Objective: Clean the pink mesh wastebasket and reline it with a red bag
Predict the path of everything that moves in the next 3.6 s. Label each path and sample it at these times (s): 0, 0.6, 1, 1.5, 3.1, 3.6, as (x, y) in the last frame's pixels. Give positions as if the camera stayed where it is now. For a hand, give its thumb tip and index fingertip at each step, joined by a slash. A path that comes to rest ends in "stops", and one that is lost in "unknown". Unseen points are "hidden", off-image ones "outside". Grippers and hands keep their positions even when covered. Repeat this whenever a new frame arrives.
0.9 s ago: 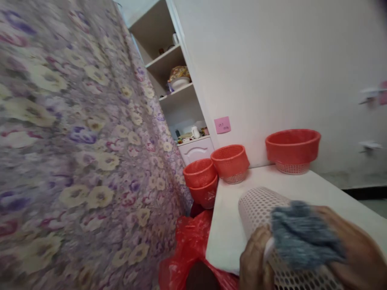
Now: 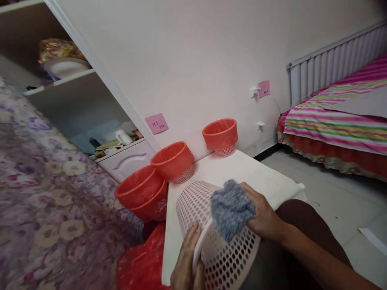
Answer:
pink mesh wastebasket: (213, 232) (214, 230) (213, 229) (213, 234) (214, 208) (215, 208)
gray cleaning cloth: (232, 209) (268, 227) (239, 203) (263, 219) (256, 193) (257, 216)
left hand: (198, 257)/(200, 233) (194, 262)/(194, 239) (195, 257)/(199, 232) (193, 255)/(194, 232) (188, 223)/(185, 209) (187, 224)/(185, 208)
right hand: (240, 213)/(229, 195) (263, 221)/(261, 217) (243, 211)/(235, 196) (259, 216)/(256, 210) (251, 196)/(251, 190) (252, 214)/(252, 210)

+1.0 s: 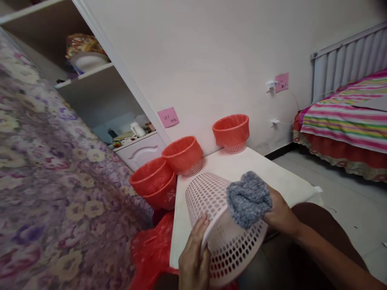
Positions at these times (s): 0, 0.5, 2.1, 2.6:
pink mesh wastebasket: (221, 222) (221, 226) (222, 202) (223, 202)
gray cleaning cloth: (249, 199) (273, 218) (266, 191) (265, 214)
left hand: (202, 245)/(207, 222) (200, 243)/(202, 222) (196, 213)/(194, 199) (194, 214)/(193, 199)
right hand: (253, 207)/(245, 191) (268, 214)/(266, 208) (261, 193)/(261, 187) (260, 211)/(261, 208)

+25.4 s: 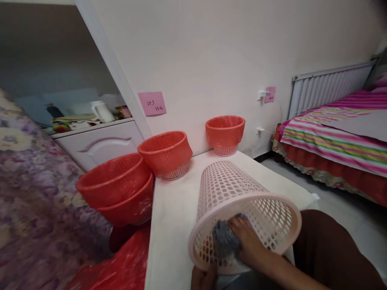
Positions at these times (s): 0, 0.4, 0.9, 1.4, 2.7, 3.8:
pink mesh wastebasket: (239, 209) (237, 211) (239, 210) (241, 209) (245, 208) (248, 208)
gray cleaning cloth: (226, 237) (238, 242) (229, 230) (223, 221) (224, 219) hidden
right hand: (242, 249)/(225, 228) (251, 251)/(234, 232) unknown

